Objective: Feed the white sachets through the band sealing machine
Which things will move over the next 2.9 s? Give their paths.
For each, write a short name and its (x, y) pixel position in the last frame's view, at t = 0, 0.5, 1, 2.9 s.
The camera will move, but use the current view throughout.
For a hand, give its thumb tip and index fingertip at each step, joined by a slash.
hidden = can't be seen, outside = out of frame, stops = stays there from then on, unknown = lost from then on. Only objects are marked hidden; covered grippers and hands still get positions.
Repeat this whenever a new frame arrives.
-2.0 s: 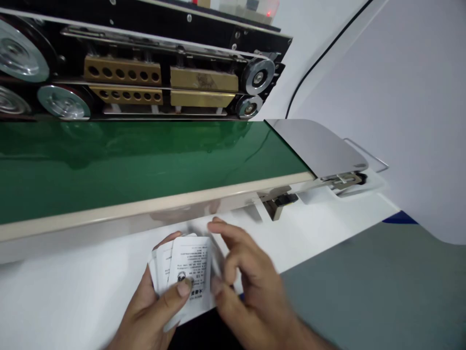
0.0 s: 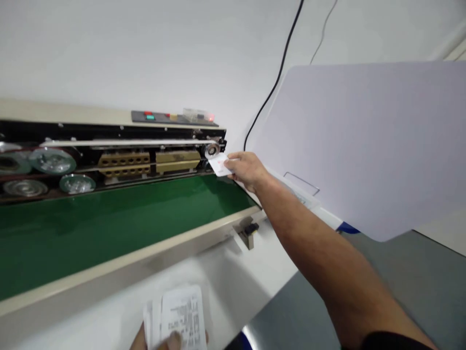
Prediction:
stack of white sachets: hidden (162, 337) (153, 338) (168, 326)
white sachet: (220, 163) (201, 169) stops
white sachet: hidden hidden (192, 320) (218, 157)
right hand: (225, 160)/(226, 157) (177, 322)/(184, 290) (202, 304)/(189, 312) (222, 157)/(226, 155)

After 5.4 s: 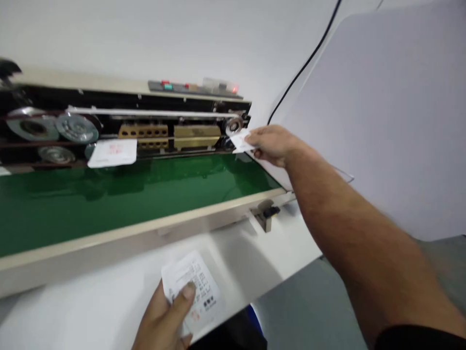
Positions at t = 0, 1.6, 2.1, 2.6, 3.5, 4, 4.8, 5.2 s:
stack of white sachets: hidden (181, 305) hidden hidden (199, 347) hidden hidden (222, 305)
white sachet: (242, 140) (178, 149) (178, 149) (178, 149) (178, 149) hidden hidden hidden
white sachet: hidden (203, 275) (267, 181) (240, 141) (201, 147) stops
right hand: (246, 139)/(246, 140) (206, 250)/(208, 268) (273, 181)/(274, 173) (247, 141)/(248, 142) (200, 289)/(185, 287) (220, 281)/(215, 271) outside (250, 291)/(244, 284)

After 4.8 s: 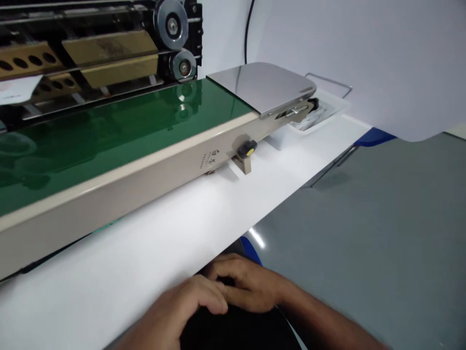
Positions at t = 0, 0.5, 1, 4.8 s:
stack of white sachets: hidden (190, 252) (160, 283) hidden
left hand: outside/(229, 319) (176, 252)/(163, 240) (158, 247)/(164, 258) unknown
right hand: (217, 297)/(211, 298) (213, 232)/(214, 225) (168, 247)/(181, 245) (303, 124)/(305, 119)

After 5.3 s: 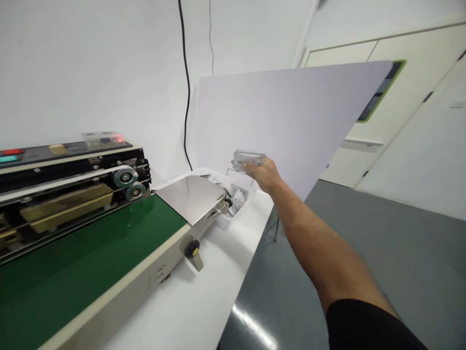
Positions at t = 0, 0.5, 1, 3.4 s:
stack of white sachets: (248, 159) outside outside hidden
right hand: (239, 158)/(239, 158) outside outside/(86, 347) (125, 188)/(133, 170)

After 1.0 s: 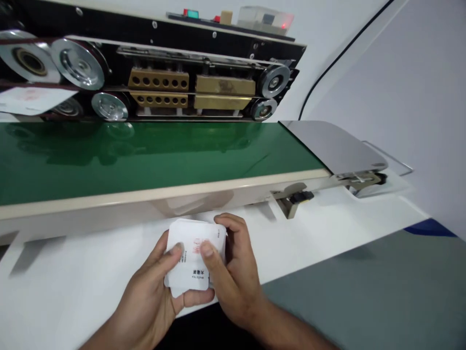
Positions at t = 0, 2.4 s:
right hand: (208, 243)/(220, 220) (293, 103)/(311, 82)

